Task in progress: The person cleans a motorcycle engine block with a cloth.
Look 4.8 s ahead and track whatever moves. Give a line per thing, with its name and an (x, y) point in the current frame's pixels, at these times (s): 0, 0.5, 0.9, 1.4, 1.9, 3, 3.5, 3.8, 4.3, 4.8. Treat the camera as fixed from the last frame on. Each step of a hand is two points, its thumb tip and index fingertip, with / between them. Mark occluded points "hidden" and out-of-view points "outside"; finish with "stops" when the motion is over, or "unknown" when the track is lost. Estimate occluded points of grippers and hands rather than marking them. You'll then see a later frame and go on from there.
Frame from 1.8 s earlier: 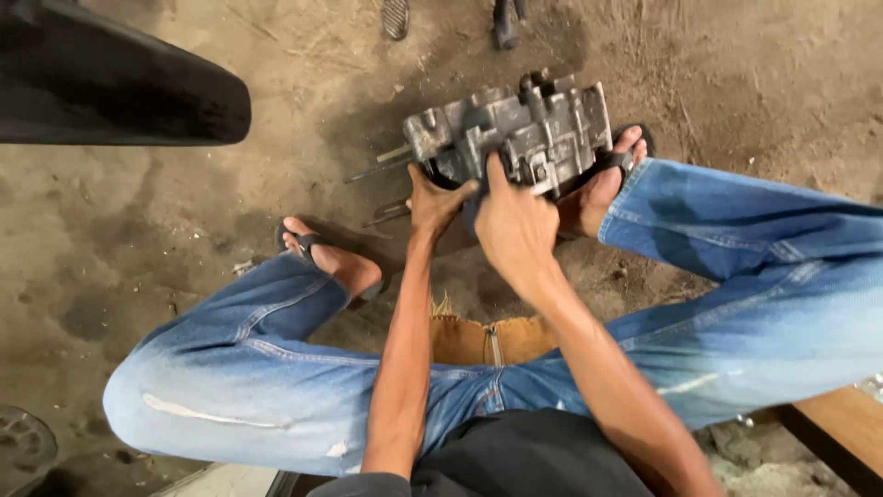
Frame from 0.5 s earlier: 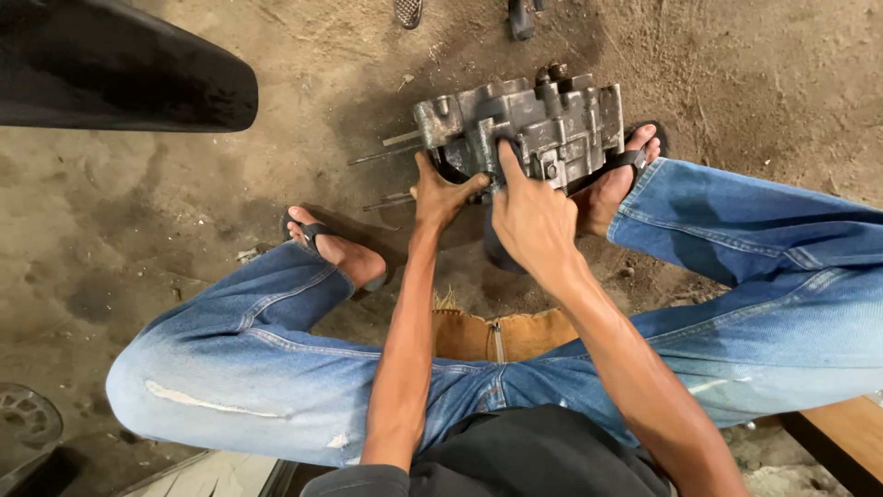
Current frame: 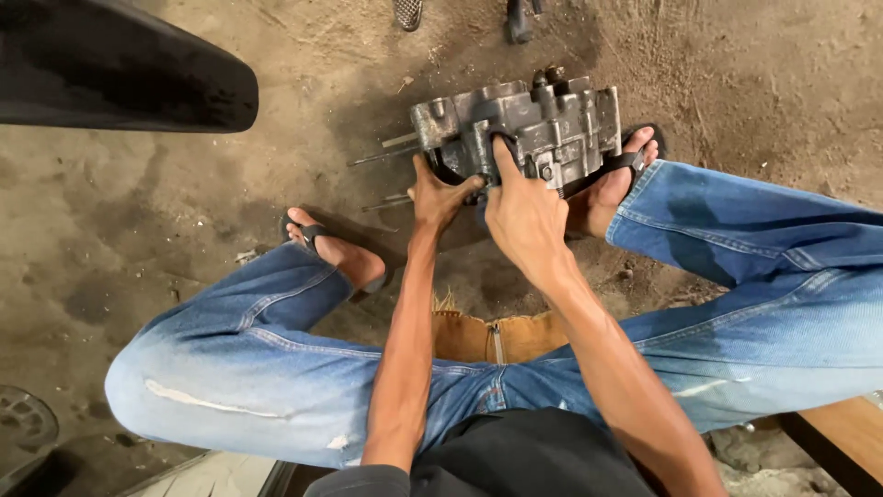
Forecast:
dark cloth: (508, 146) (477, 184) (475, 220) (550, 209) (565, 191) (645, 163) (768, 145) (660, 228) (551, 189) (536, 181)
left hand: (483, 181)/(434, 155) (473, 176)/(434, 152) (485, 181)/(433, 149) (492, 182)/(436, 154) (496, 181)/(435, 154) (501, 178)/(435, 151) (499, 181)/(434, 157) stops
right hand: (498, 191)/(501, 141) (486, 193)/(488, 144) (498, 198)/(503, 148) (555, 190)/(561, 161) (584, 150)/(598, 149) (701, 165)/(715, 201) outside/(872, 127) (739, 202)/(668, 196) (562, 179)/(565, 164) (529, 181)/(542, 172)

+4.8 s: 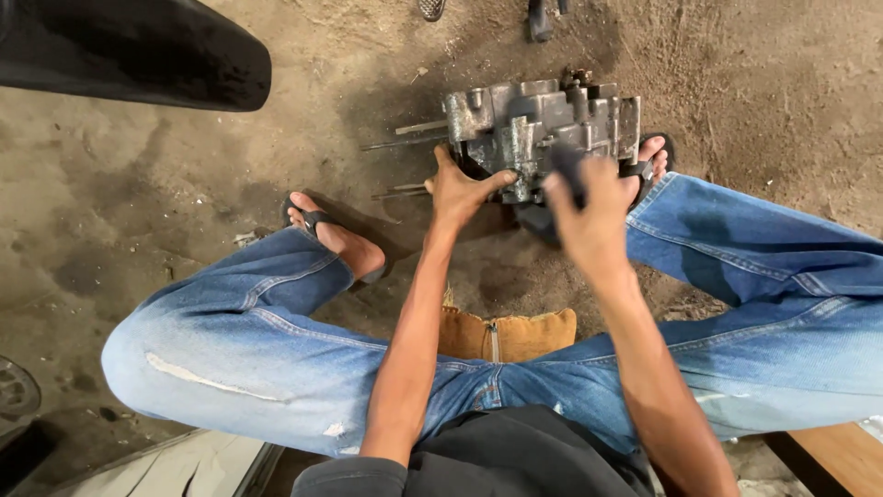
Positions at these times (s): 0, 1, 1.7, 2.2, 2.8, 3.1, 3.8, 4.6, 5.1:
metal motorcycle engine block: (541, 135) (539, 139) (539, 140) (539, 138) (532, 145) (534, 142) (536, 140) (533, 144) (519, 147)
dark cloth: (561, 177) (533, 157) (533, 165) (536, 154) (545, 171) (510, 190) (522, 157) (568, 183) (562, 234)
left hand: (512, 177)/(436, 146) (506, 180)/(456, 149) (503, 179)/(451, 149) (506, 180)/(447, 153) (489, 180)/(447, 144) (493, 179)/(441, 150) (499, 178)/(449, 150) (490, 171)/(441, 148) (461, 167)/(431, 147)
right hand: (554, 176)/(568, 167) (529, 196)/(529, 175) (527, 206)/(530, 187) (522, 192)/(533, 178) (541, 185)/(542, 164) (517, 216)/(514, 204) (522, 185)/(526, 188) (557, 191)/(561, 184) (570, 193)/(576, 175)

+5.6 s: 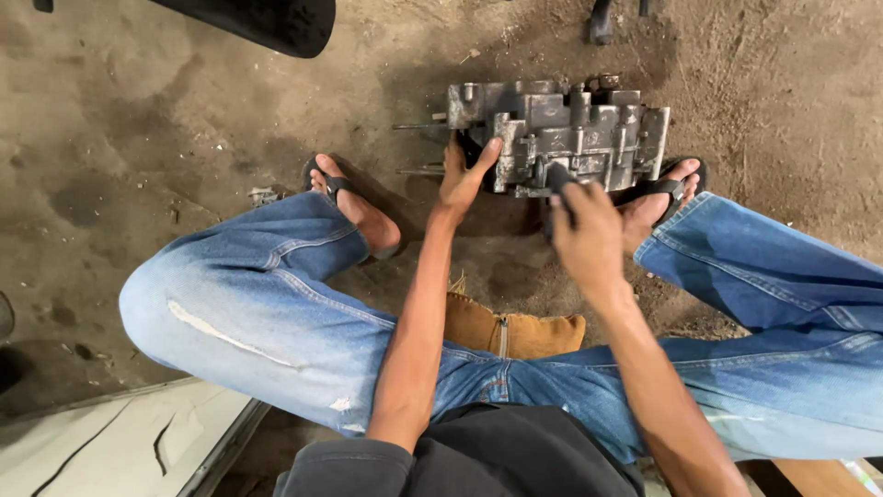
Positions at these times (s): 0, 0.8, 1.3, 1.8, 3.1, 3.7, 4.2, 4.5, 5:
metal motorcycle engine block: (557, 138) (552, 140) (539, 135) (538, 140) (528, 141) stops
dark cloth: (557, 186) (556, 209) (577, 177) (573, 179) (574, 182) (538, 251) (576, 245) (551, 201) (557, 194)
left hand: (495, 145)/(455, 128) (507, 149)/(485, 126) (488, 147)/(443, 134) (482, 149)/(438, 141) (469, 149)/(424, 138) (466, 151)/(423, 142) (469, 149)/(420, 136) (468, 144)/(416, 135) (471, 150)/(423, 137)
right hand: (556, 200)/(564, 190) (552, 235)/(561, 213) (574, 203)/(587, 184) (572, 201)/(584, 179) (563, 216)/(573, 202) (553, 207)/(566, 186) (579, 210)/(580, 191) (549, 229)/(558, 215) (549, 226)/(560, 217)

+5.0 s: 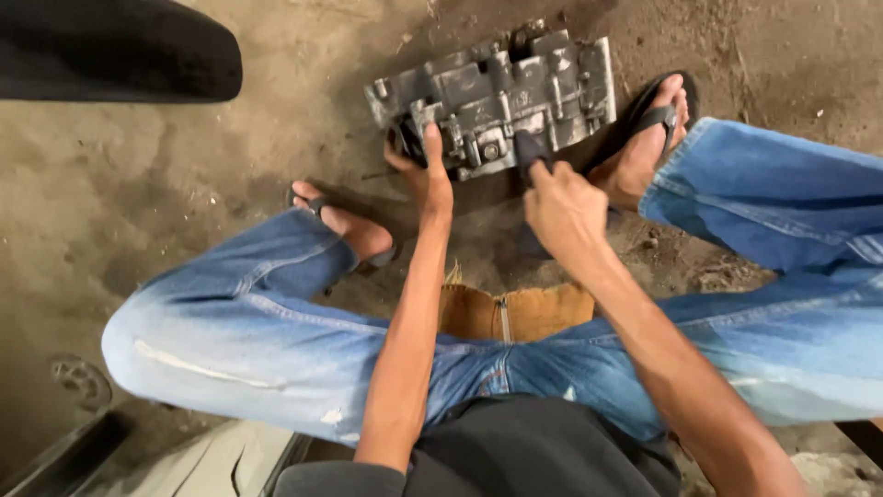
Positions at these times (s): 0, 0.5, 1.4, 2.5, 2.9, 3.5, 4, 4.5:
dark cloth: (530, 155) (532, 142) (539, 154) (541, 146) (553, 137) (548, 119) (570, 138) (544, 131)
right hand: (530, 191)/(539, 178) (528, 168)/(539, 157) (534, 192)/(548, 158) (535, 192)/(547, 157) (543, 183)/(555, 152) (535, 169)/(545, 130) (561, 178)/(575, 152) (533, 176)/(545, 144)

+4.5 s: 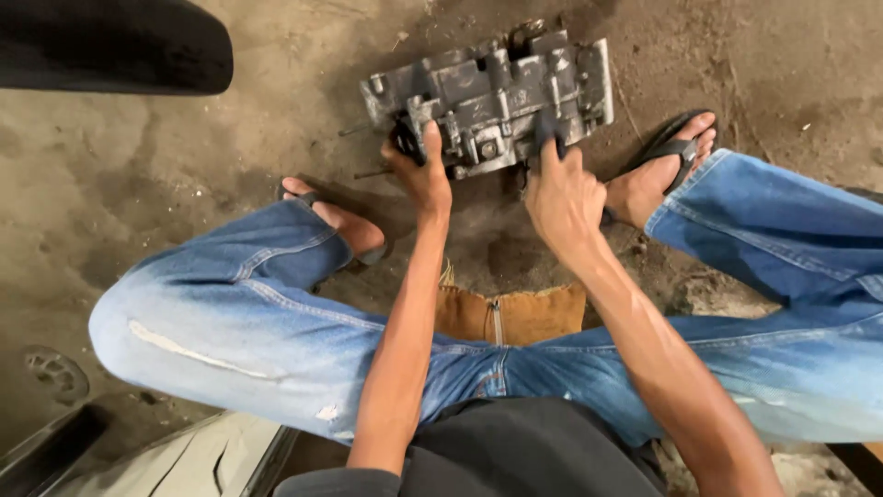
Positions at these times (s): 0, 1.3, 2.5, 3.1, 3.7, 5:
dark cloth: (546, 131) (553, 132) (548, 121) (551, 111) (543, 83) (542, 81)
right hand: (533, 177)/(547, 145) (548, 181)/(559, 145) (550, 159)/(559, 125) (551, 146)/(557, 111) (551, 112)/(560, 87) (536, 131)/(543, 98)

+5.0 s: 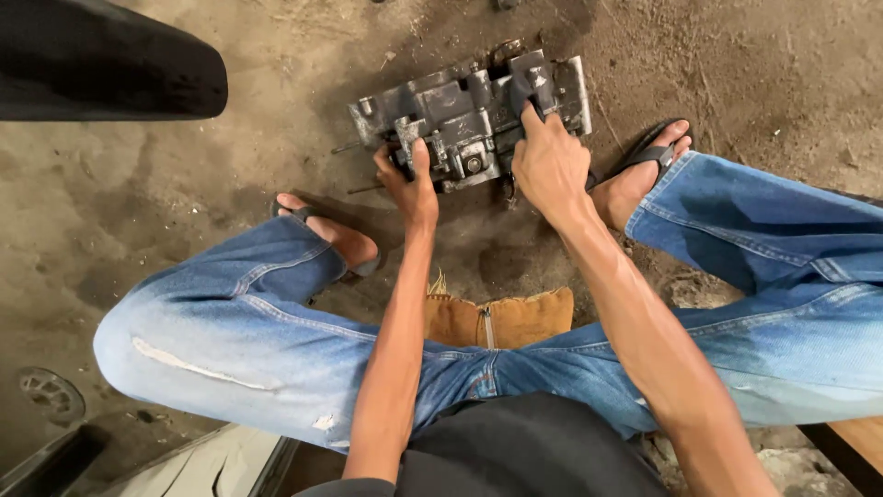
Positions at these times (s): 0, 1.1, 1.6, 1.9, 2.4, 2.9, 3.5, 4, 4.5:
dark cloth: (528, 99) (517, 123) (516, 135) (521, 88) (522, 91) (512, 91) (511, 142) (551, 211) (557, 160)
right hand: (524, 146)/(529, 115) (520, 161)/(518, 136) (523, 165)/(517, 135) (524, 137)/(523, 114) (523, 129)/(521, 105) (523, 138)/(518, 121) (524, 175)/(520, 147) (562, 165)/(565, 139) (569, 121)/(576, 108)

